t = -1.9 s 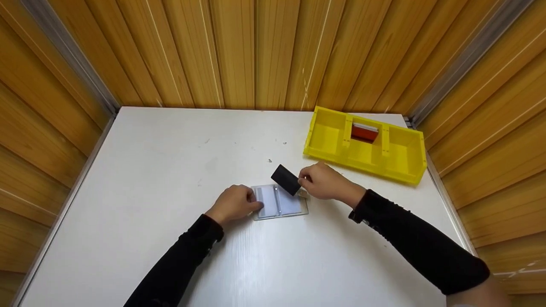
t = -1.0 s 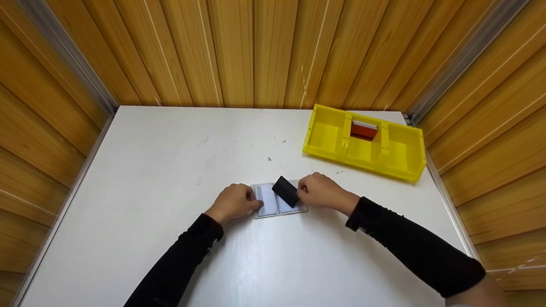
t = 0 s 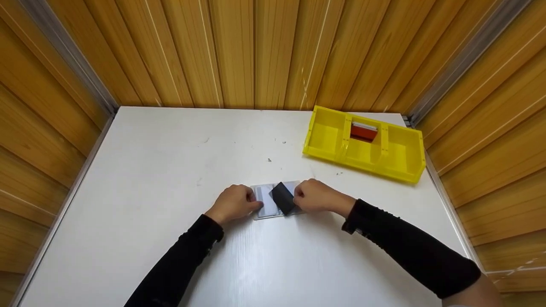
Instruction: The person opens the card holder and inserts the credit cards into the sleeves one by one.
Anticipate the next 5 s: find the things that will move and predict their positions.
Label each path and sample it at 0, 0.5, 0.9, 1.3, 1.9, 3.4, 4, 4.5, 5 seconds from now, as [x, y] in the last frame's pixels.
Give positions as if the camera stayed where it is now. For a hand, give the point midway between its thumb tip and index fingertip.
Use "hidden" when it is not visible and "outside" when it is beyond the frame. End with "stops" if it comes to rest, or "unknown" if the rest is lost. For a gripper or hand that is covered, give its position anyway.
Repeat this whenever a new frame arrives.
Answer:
black card: [283, 198] [278, 196] [273, 196] [268, 196] [263, 198] [263, 199] [270, 204] stops
right hand: [302, 206] [296, 205] [292, 204] [289, 206] [287, 210] [282, 210] [287, 206] [297, 202] [309, 199]

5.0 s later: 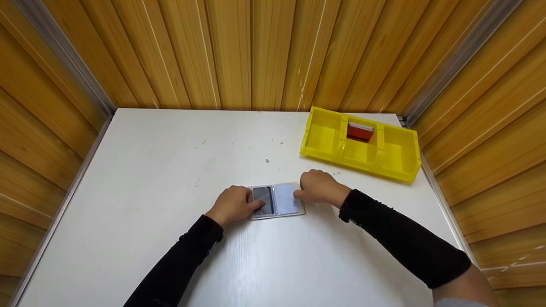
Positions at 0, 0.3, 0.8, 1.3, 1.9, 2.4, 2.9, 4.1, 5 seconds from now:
beige card holder with clear sleeves: [276, 200] [277, 201] [288, 198] [285, 198] [271, 202] [270, 204] [272, 203] [270, 199] [278, 195]
left hand: [260, 208] [257, 207] [256, 205] [253, 205] [247, 202] stops
right hand: [306, 199] [314, 196] [328, 189] [305, 185] [270, 189] [254, 204] [266, 191] [284, 197] [289, 187]

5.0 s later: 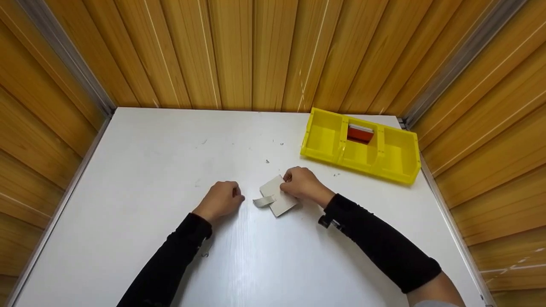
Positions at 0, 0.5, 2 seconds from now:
beige card holder with clear sleeves: [278, 196] [291, 186] [269, 191]
right hand: [290, 188] [298, 176] [269, 201]

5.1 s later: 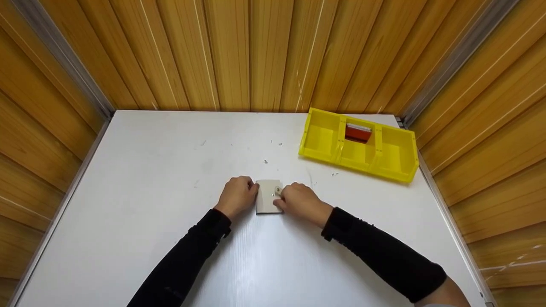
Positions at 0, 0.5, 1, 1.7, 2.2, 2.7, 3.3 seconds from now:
left hand: [260, 191] [260, 199] [262, 205] stops

